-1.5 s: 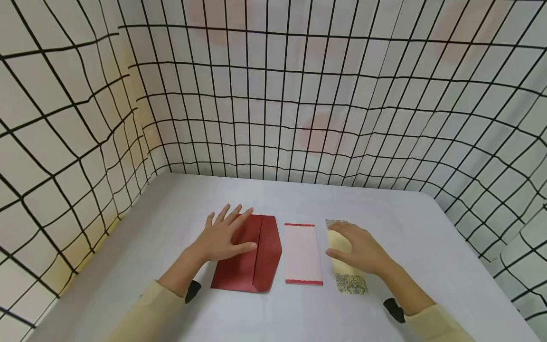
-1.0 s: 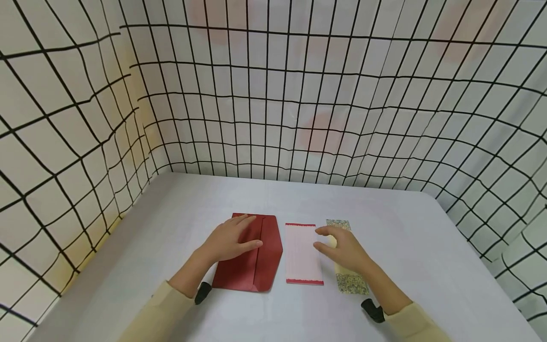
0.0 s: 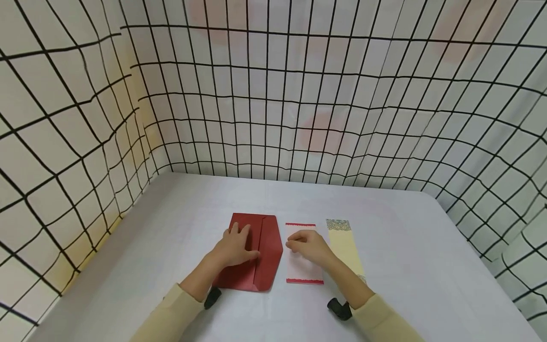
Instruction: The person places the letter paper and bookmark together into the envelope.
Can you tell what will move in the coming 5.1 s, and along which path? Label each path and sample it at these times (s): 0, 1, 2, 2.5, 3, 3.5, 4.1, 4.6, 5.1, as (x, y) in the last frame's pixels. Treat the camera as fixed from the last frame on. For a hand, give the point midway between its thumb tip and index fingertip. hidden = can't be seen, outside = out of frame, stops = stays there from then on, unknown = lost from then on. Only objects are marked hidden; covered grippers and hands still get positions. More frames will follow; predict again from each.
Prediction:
right hand: (291, 241) (287, 243) (282, 242) (284, 241) (285, 241) (285, 242) (283, 239) (300, 230) (320, 228)

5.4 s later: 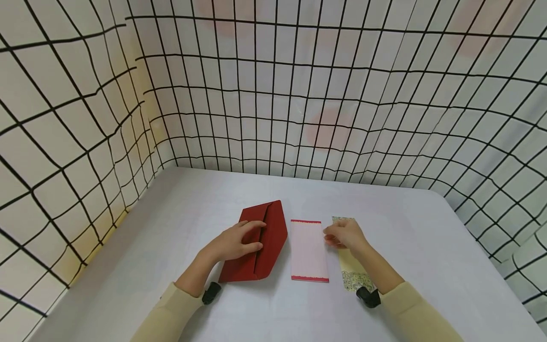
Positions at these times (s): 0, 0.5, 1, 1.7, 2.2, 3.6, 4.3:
pink letter paper with red edges: (309, 250) (309, 250) (310, 249) (314, 247) (317, 246) (298, 239) (285, 240)
right hand: (328, 231) (327, 242) (327, 247) (331, 242) (333, 237) (321, 228) (309, 230)

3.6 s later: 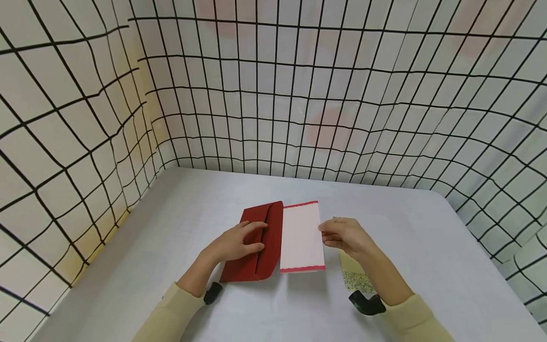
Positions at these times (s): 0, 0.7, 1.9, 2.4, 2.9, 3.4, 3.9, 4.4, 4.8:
pink letter paper with red edges: (302, 237) (290, 239) (276, 240) (273, 240) (271, 243) (269, 243) (267, 245) stops
right hand: (322, 228) (310, 230) (292, 231) (288, 232) (283, 234) (278, 235) (273, 237) stops

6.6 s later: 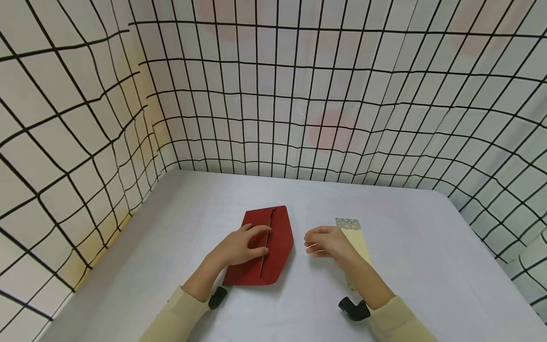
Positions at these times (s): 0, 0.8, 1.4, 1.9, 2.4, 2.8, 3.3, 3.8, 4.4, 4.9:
right hand: (309, 237) (335, 241) (359, 243) (369, 240) (370, 243) (367, 246) (366, 249) (366, 250) (365, 243) (360, 235)

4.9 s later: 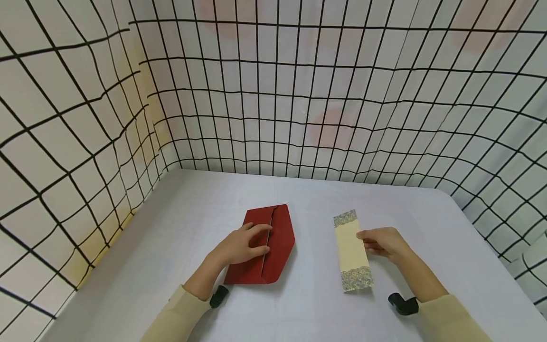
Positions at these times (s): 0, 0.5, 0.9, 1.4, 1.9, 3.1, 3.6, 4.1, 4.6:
cream bookmark with patterned ends: (352, 248) (340, 241) (330, 239) (320, 238) (305, 238) (283, 242) stops
right hand: (361, 234) (352, 230) (343, 228) (333, 227) (318, 226) (298, 231) stops

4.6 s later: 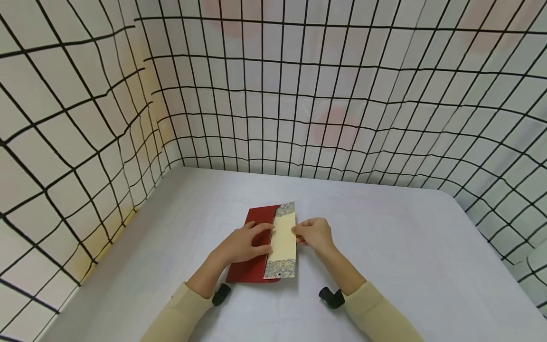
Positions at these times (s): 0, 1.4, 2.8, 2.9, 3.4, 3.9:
cream bookmark with patterned ends: (283, 239) (275, 244) (271, 244) (271, 244) hidden hidden
right hand: (297, 230) (284, 235) (277, 233) stops

